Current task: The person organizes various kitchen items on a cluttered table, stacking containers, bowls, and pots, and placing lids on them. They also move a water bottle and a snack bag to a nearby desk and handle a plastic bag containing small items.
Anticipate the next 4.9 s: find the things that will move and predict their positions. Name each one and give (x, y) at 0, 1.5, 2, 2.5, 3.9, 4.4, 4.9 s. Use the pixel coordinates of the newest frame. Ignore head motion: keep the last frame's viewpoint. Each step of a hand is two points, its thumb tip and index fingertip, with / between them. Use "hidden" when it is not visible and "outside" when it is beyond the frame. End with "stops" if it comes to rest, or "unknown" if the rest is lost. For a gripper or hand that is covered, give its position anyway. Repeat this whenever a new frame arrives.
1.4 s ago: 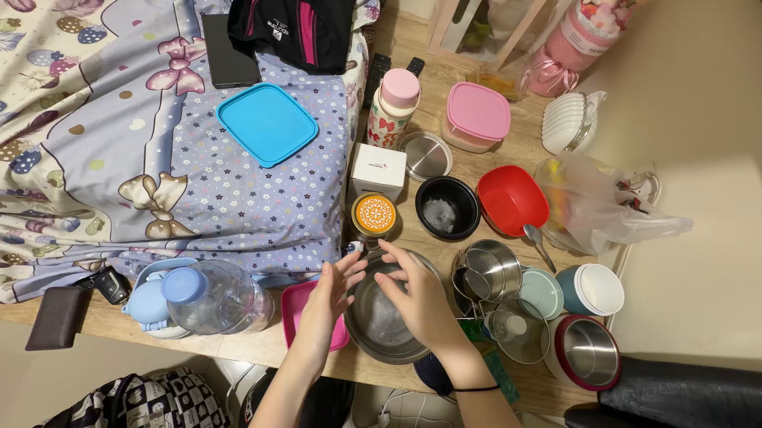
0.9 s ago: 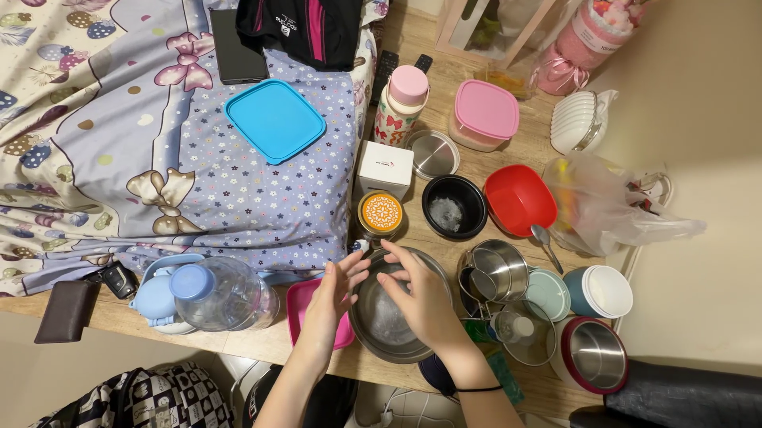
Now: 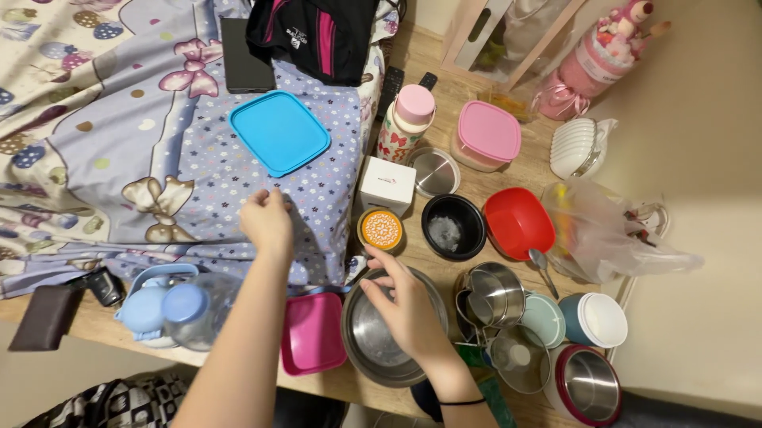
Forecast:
blue plastic lid: (280, 132) (347, 309) (355, 307) (351, 294) (305, 373) (304, 350) (302, 345)
magenta plastic container: (314, 333) (311, 347) (312, 344) (300, 302) (254, 364) hidden hidden
left hand: (276, 190)/(268, 192) (293, 342)/(283, 327) (294, 373)/(287, 381) (318, 347)/(282, 310) (279, 336)/(268, 344) (260, 363)/(257, 364) (233, 340)/(147, 335)
right hand: (364, 283)/(368, 246) (400, 296)/(397, 281) (405, 315)/(401, 297) (393, 303)/(380, 287) (346, 382)/(341, 386) (329, 372)/(318, 380) (320, 363)/(328, 367)

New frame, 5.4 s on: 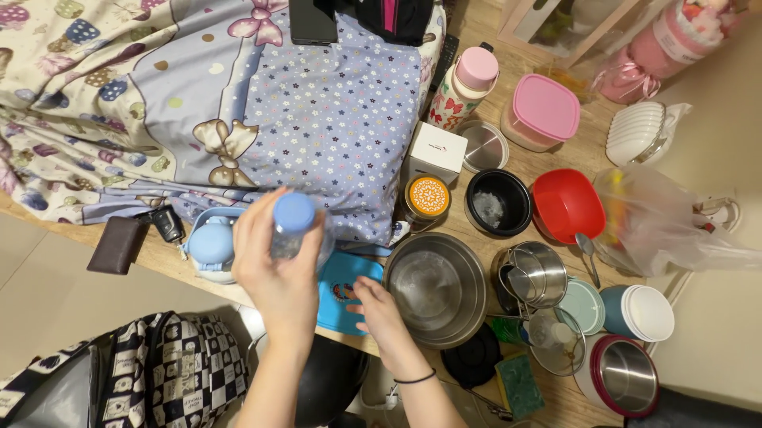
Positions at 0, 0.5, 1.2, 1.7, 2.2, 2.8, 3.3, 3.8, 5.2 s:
clear water bottle with blue cap: (300, 235) (25, 168) hidden hidden hidden hidden hidden hidden hidden
left hand: (318, 217)/(289, 193) (28, 43)/outside unknown
right hand: (358, 286)/(358, 280) (356, 240)/(346, 237) outside unknown

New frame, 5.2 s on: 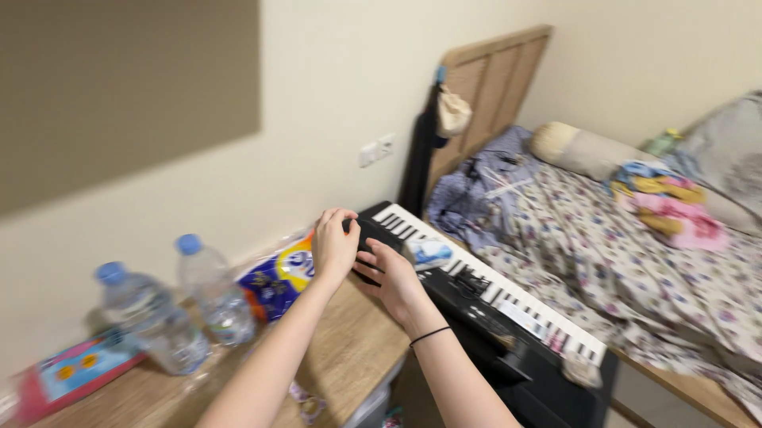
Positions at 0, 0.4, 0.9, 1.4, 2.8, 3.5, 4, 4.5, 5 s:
left hand: (354, 222)/(352, 219) (519, 266)/(520, 262) outside outside outside outside outside outside outside
right hand: (377, 246)/(366, 241) (565, 287)/(544, 277) outside outside outside outside outside outside outside

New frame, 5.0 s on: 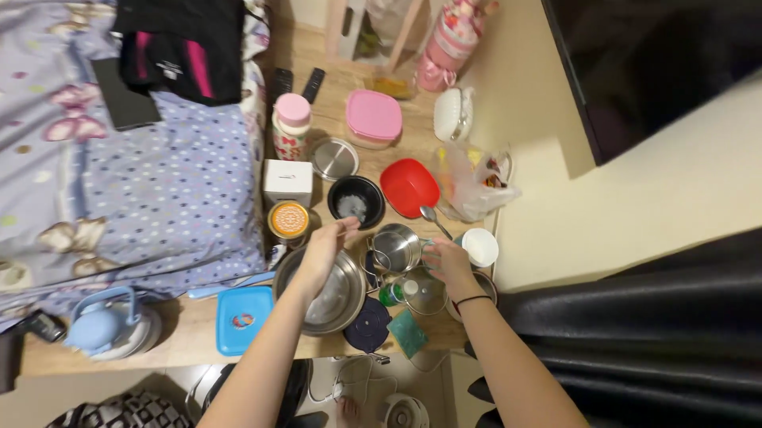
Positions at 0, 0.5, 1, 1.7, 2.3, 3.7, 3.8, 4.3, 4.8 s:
small steel pot: (395, 247) (395, 247) (392, 237) (432, 208) (415, 203) (431, 256) (433, 263) (435, 274) (413, 285)
large steel pot: (325, 291) (325, 291) (325, 291) (325, 291) (325, 291) (329, 274) (327, 277) (335, 254) (346, 241)
left hand: (336, 225)/(354, 220) (348, 214)/(362, 209) (355, 220)/(365, 216) (389, 223)/(384, 219) (371, 190)/(382, 195) (371, 308)/(363, 282) (349, 314)/(354, 303) (336, 296)/(342, 291) (354, 264)/(348, 264)
right hand: (439, 246)/(433, 239) (422, 260)/(426, 258) (406, 250)/(410, 243) (451, 223)/(457, 208) (435, 220)/(450, 199) (453, 298)/(455, 291) (452, 303)/(455, 297) (448, 313)/(451, 307) (413, 330)/(416, 322)

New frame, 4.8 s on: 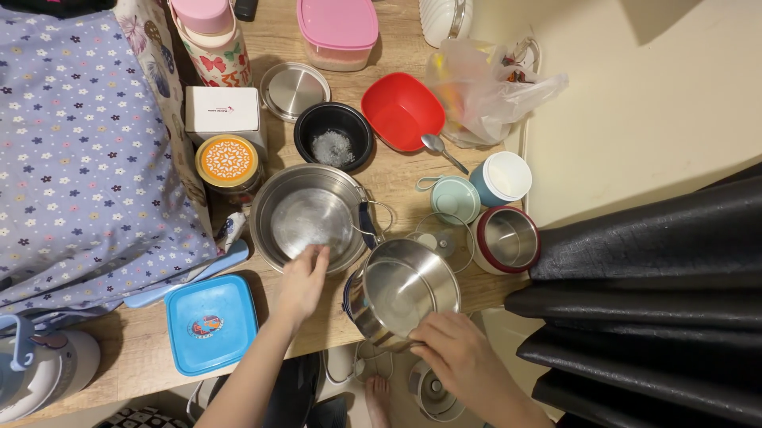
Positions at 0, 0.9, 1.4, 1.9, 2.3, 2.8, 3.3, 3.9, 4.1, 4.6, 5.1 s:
small steel pot: (405, 292) (386, 298) (375, 299) (371, 302) (370, 299) (366, 303) (366, 306) (366, 305) (368, 304) (367, 303) (363, 301)
green dish soap bottle: (408, 248) (408, 248) (408, 248) (408, 248) (408, 248) (408, 248) (408, 248) (404, 250) (403, 250) (401, 252) (404, 204)
left hand: (327, 251)/(321, 249) (349, 291)/(343, 269) (350, 289)/(338, 268) (336, 293)/(328, 282) (337, 293)/(334, 285) (333, 293)/(327, 285) (322, 305)/(322, 309) (341, 322)/(371, 333) (341, 320)/(372, 335) (354, 331)/(350, 334) (351, 328)/(348, 325)
right hand: (416, 351)/(418, 338) (421, 303)/(428, 282) (406, 309)/(407, 289) (404, 304)/(402, 281) (403, 304)/(404, 287) (395, 302)/(394, 303) (415, 264)/(410, 267) (379, 243)/(375, 244) (381, 241)/(377, 246) (409, 260)/(409, 241) (419, 205)/(421, 188)

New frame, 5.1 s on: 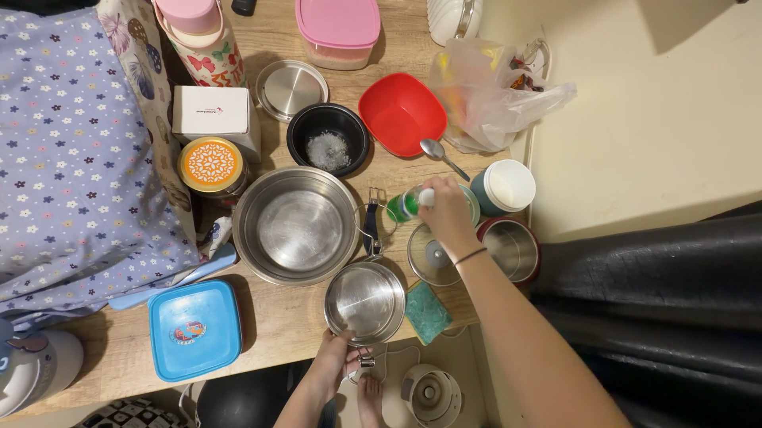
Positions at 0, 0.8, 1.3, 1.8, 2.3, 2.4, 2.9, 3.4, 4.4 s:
small steel pot: (364, 302) (372, 283) stops
green dish soap bottle: (408, 204) (417, 190) stops
left hand: (351, 330)/(348, 326) (355, 261)/(353, 263) (371, 266)/(378, 273) (403, 255)/(414, 267) (437, 241)/(445, 250) (443, 237)/(451, 245) (450, 231)/(457, 239) (445, 233)/(452, 242) (446, 230)/(456, 232)
right hand: (424, 206)/(426, 189) (456, 263)/(465, 242) (483, 297)/(474, 305) (491, 275)/(495, 271) (485, 243)/(490, 241) (480, 240)/(485, 238) (475, 234)/(481, 234) (476, 231)/(480, 232) (504, 218)/(498, 216)

